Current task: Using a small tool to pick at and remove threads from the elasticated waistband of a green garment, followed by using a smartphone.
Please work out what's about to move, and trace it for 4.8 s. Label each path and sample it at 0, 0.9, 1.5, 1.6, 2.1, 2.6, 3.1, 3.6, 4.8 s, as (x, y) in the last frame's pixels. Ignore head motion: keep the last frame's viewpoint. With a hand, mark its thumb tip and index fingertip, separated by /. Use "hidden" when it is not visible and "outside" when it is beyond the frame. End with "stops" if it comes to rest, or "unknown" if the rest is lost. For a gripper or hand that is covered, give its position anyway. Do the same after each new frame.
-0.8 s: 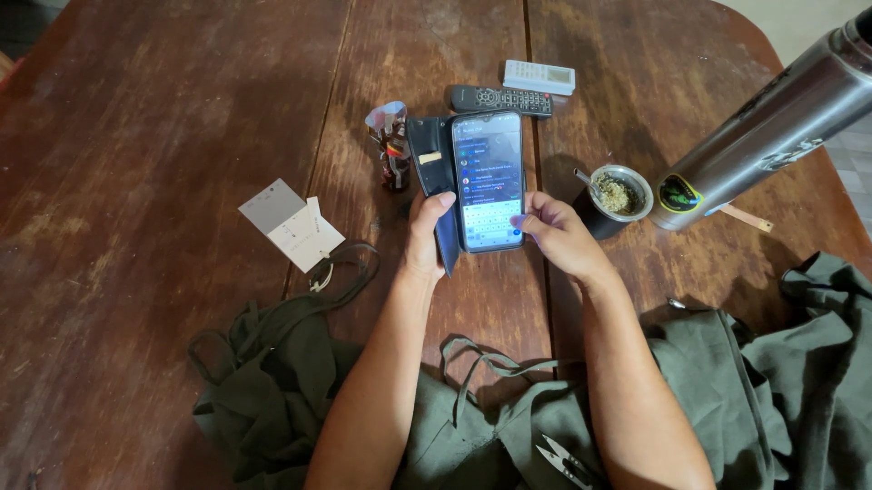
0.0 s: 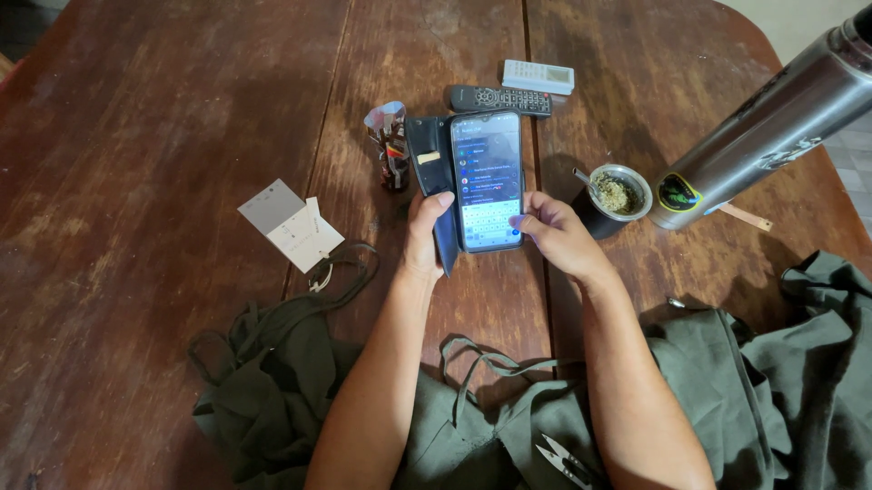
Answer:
left hand: (459, 183)/(447, 162) (473, 181)/(461, 162) (470, 187)/(465, 169) (469, 188)/(462, 171) (469, 187)/(462, 172) (476, 191)/(469, 176) (477, 187)/(472, 176) (479, 188)/(474, 177) (483, 193)/(479, 175)
right hand: (511, 220)/(512, 219) (515, 211)/(517, 191) (510, 207)/(515, 180) (512, 207)/(515, 179) (512, 208)/(516, 179) (507, 202)/(517, 178) (498, 209)/(518, 180) stops

